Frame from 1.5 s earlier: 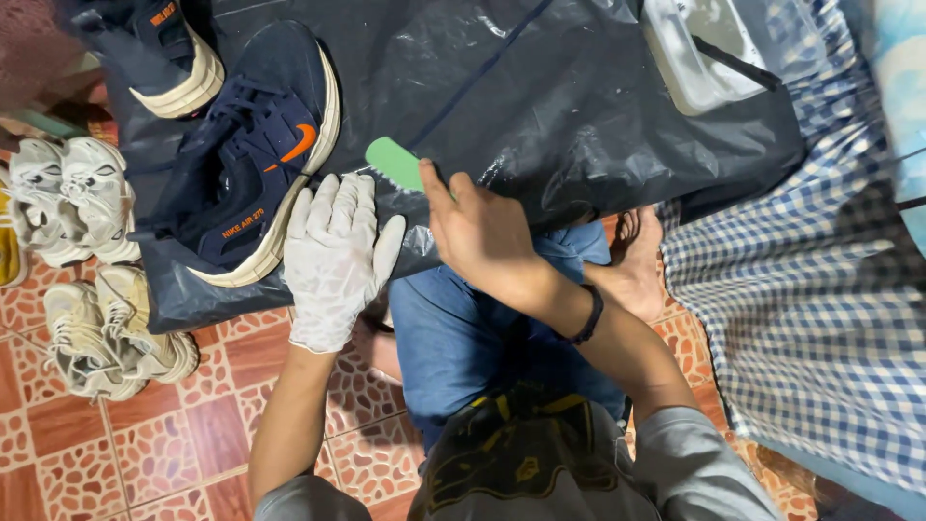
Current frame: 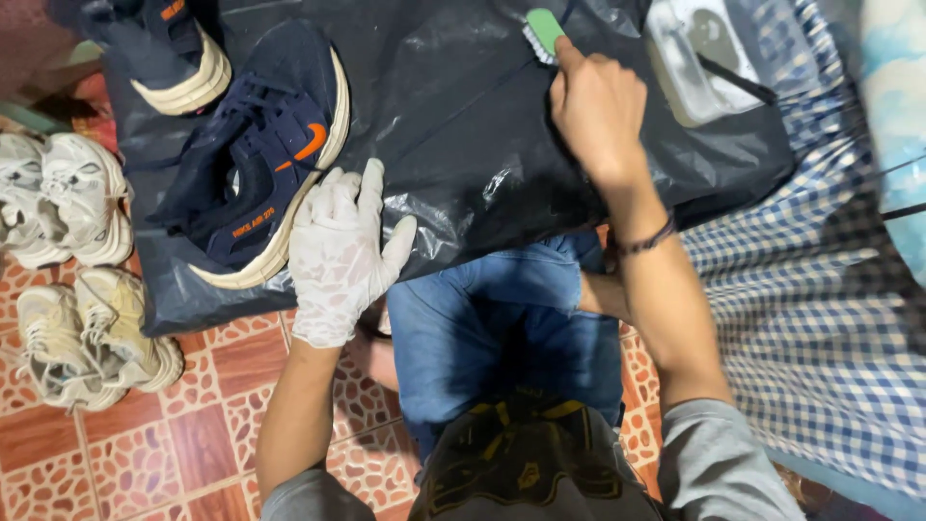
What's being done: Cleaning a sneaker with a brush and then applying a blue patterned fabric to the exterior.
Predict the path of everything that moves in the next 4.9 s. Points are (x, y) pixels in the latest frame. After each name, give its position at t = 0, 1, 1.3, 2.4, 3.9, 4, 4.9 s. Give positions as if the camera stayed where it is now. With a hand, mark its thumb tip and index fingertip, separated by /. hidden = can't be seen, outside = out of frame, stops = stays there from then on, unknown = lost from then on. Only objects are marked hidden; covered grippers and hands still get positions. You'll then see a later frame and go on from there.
green scrub brush: (550, 41) (507, 91) (604, 18) (544, 72) (528, 89) (589, 58) (630, 32)
left hand: (412, 219)/(373, 162) (409, 213)/(365, 176) (410, 211)/(366, 177) (411, 218)/(368, 183) (405, 212)/(359, 185) stops
right hand: (562, 84)/(554, 46) (515, 130)/(512, 89) (613, 56)/(610, 26) (548, 104)/(552, 105) (550, 132)/(536, 96) (594, 111)/(589, 74) (636, 76)/(635, 39)

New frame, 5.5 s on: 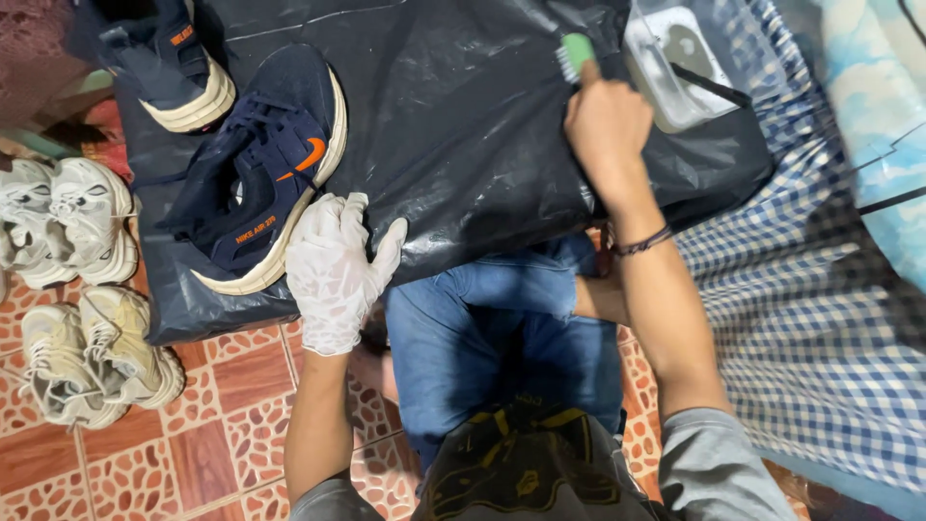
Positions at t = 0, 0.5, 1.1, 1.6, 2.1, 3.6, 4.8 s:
green scrub brush: (580, 59) (485, 117) (502, 111) (622, 44) (701, 66) (709, 75) (739, 23)
left hand: (402, 219)/(362, 197) (405, 223)/(364, 193) (403, 220)/(364, 197) (401, 218)/(362, 195) (366, 199)/(353, 183) (365, 192)/(356, 200) (386, 212)/(371, 184)
right hand: (583, 97)/(589, 73) (507, 146)/(500, 122) (515, 152)/(516, 117) (639, 89)/(643, 51) (725, 67)/(736, 72) (540, 38)/(545, 41) (768, 47)/(773, 41)

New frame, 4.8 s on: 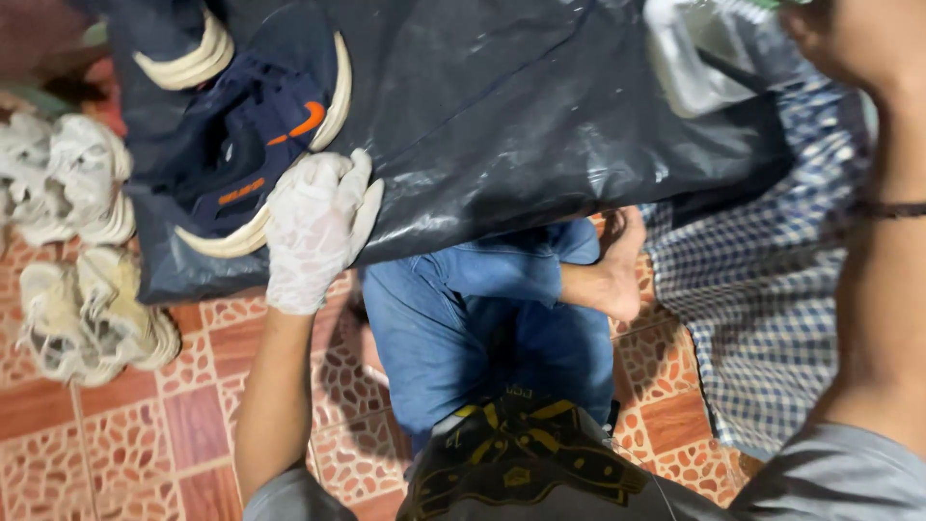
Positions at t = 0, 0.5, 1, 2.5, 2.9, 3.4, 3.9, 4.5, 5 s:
green scrub brush: (767, 6) hidden hidden (585, 19) (457, 106) (402, 146) (600, 15) (611, 27) (505, 76)

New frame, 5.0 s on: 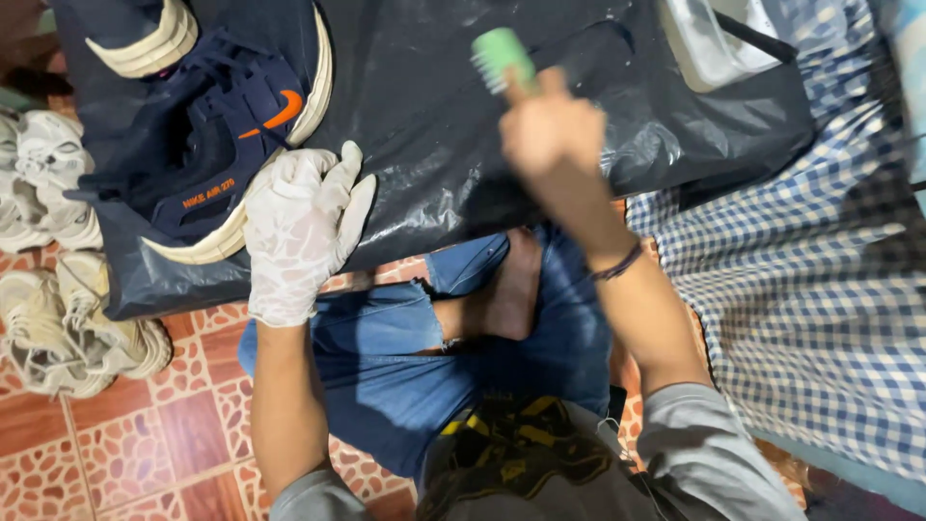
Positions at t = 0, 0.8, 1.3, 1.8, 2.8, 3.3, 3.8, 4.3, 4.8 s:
green scrub brush: (506, 62) (592, 27) (415, 137) outside (429, 90) outside (535, 45) (392, 145) outside
right hand: (520, 117)/(517, 89) (585, 78)/(590, 45) (455, 168)/(423, 135) (618, 33)/outside (457, 121)/(450, 98) (588, 73)/(585, 36) (556, 93)/(549, 59) (439, 177)/(417, 137) outside

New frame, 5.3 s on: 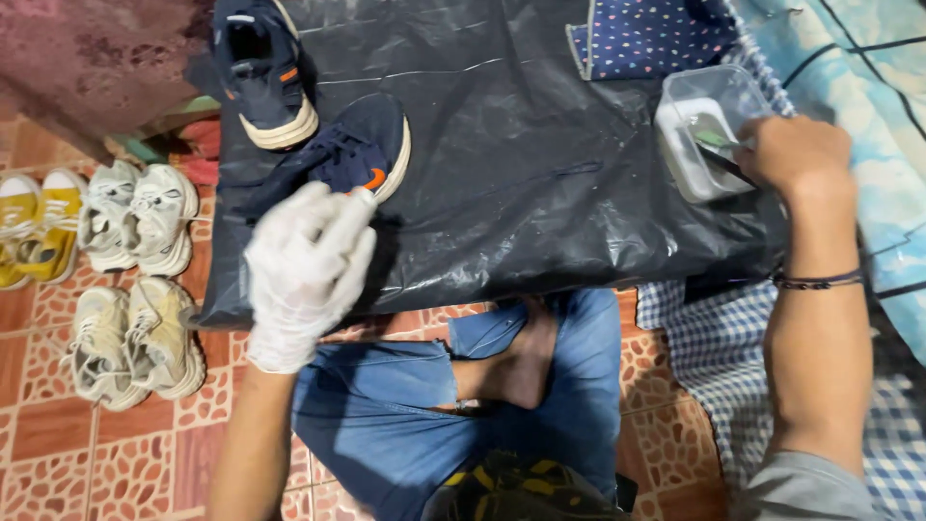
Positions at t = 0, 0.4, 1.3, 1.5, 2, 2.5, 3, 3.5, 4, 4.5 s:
green scrub brush: (719, 145) (752, 173) stops
navy sneaker with orange swoosh: (340, 162) (335, 178) (298, 164) (291, 148) (231, 61) (249, 43) (357, 120) (376, 132) stops
blue patterned cloth: (648, 35) (648, 35) (621, 48) (620, 63) (539, 113) (464, 191) (476, 218) (484, 221) (583, 132) (576, 204)
left hand: (365, 223)/(363, 194) (347, 213)/(298, 212) (324, 192)/(267, 175) (316, 178)/(266, 135) (256, 61)/(173, 58) (287, 55)/(221, 24) (370, 144)/(346, 129) (403, 156)/(375, 140) stops
right hand: (738, 151)/(743, 143) (648, 89)/(651, 72) (575, 110)/(594, 82) (582, 120)/(576, 74) (514, 195)/(499, 149) (495, 275)/(461, 259) (463, 232)/(472, 185) (509, 293)/(481, 244) (658, 132)/(631, 90) (619, 250)/(576, 208)

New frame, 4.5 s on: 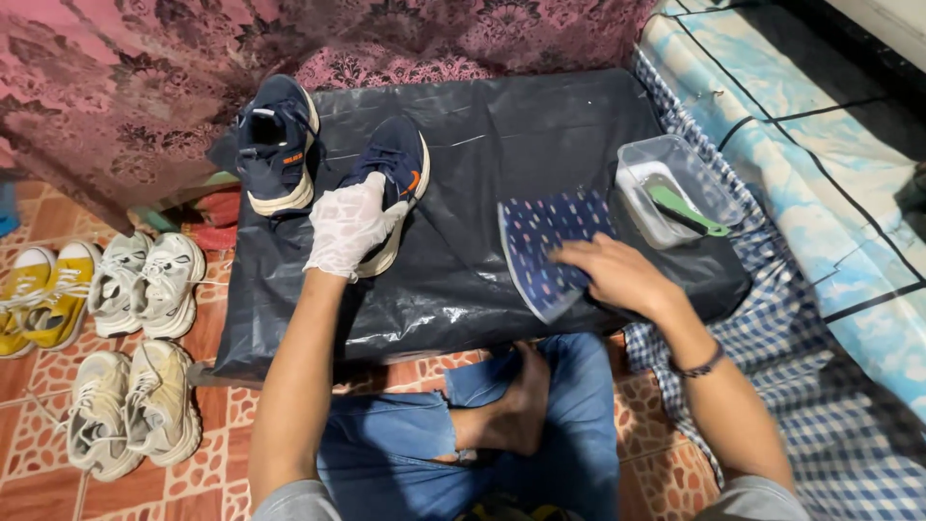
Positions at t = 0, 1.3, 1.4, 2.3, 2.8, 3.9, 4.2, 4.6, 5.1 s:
navy sneaker with orange swoosh: (380, 191) (400, 255) (398, 251) (402, 243) (412, 241) (405, 221) (405, 185) (404, 189) (401, 170)
blue patterned cloth: (554, 246) (467, 196) (472, 192) (482, 207) (520, 216) (448, 223) (453, 193) (465, 190) (455, 201)
left hand: (405, 208)/(375, 197) (422, 269)/(400, 252) (423, 267)/(401, 252) (425, 258)/(393, 246) (409, 261)/(390, 239) (416, 192)/(398, 224) (393, 158)/(395, 180) (389, 170)/(370, 173) (382, 138)/(369, 147)
right hand: (595, 285)/(554, 250) (480, 242)/(453, 216) (488, 234)/(461, 206) (498, 275)/(465, 240) (541, 235)/(522, 179) (461, 183)/(451, 164) (478, 151)/(470, 137) (495, 143)/(488, 138) (464, 150)/(465, 131)

